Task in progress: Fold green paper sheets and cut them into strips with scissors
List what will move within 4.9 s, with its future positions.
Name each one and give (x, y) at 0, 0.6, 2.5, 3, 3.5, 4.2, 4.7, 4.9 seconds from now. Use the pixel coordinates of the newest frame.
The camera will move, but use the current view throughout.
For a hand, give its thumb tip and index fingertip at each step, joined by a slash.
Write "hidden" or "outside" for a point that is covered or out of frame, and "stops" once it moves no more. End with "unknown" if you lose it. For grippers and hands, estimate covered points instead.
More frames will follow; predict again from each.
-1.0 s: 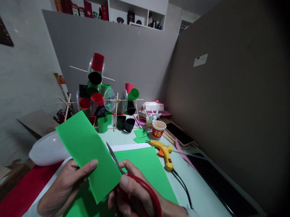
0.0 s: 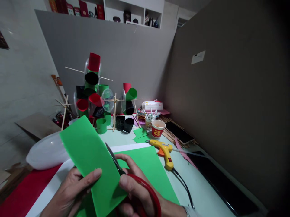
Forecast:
red-handled scissors: (128, 178) (129, 177) (138, 160) (134, 168) (125, 179) (122, 189) (124, 187) (124, 183)
narrow green paper strips: (93, 163) (98, 166) hidden (107, 180) (93, 163) (76, 142) (80, 142) (82, 144)
right hand: (122, 175)/(114, 161) (122, 174)/(116, 154) (124, 161)/(129, 161) (119, 168)/(123, 170) (110, 199)/(110, 189) (110, 214)/(101, 209) (112, 203)/(105, 203) (117, 184)/(107, 201)

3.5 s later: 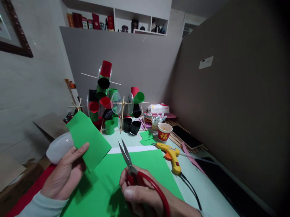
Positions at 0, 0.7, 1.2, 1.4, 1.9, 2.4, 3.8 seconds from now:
red-handled scissors: (137, 177) (134, 186) (135, 185) (134, 182) (133, 182) (133, 179) (134, 178)
narrow green paper strips: (106, 161) (92, 140) (95, 141) (96, 142) (95, 142) (98, 144) (106, 153)
right hand: (125, 193)/(122, 185) (126, 205)/(115, 203) (127, 196)/(118, 197) (129, 181)/(120, 197) (128, 178)/(123, 200) (131, 176)/(124, 177) (131, 174)/(124, 170)

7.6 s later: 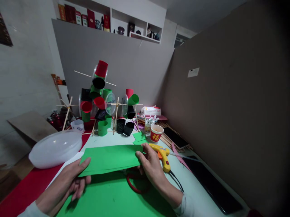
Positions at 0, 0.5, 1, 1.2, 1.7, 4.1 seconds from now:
narrow green paper strips: (111, 159) (113, 157) (114, 145) (118, 145) (119, 147) hidden
large green paper sheet: (109, 196) (109, 196) (109, 196) (109, 196) (109, 196) (101, 163)
left hand: (96, 162)/(90, 166) (95, 163)/(87, 164) (85, 153)/(86, 154) (92, 163)/(91, 161) (97, 176)/(99, 162) (79, 149)/(88, 150)
right hand: (136, 151)/(138, 149) (137, 151)/(139, 150) (135, 141)/(137, 141) (135, 138)/(136, 137) (135, 140)/(136, 139) (137, 162)/(132, 162)

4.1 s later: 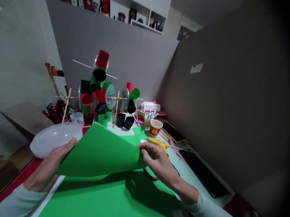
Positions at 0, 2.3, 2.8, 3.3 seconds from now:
large green paper sheet: (104, 154) (111, 159) (107, 188) (112, 178)
left hand: (83, 140)/(90, 142) (89, 163)/(93, 153) (94, 166)/(95, 142) (90, 174)/(100, 176)
right hand: (139, 153)/(135, 153) (138, 148)/(137, 150) (132, 170)/(131, 161) (133, 166)/(128, 166)

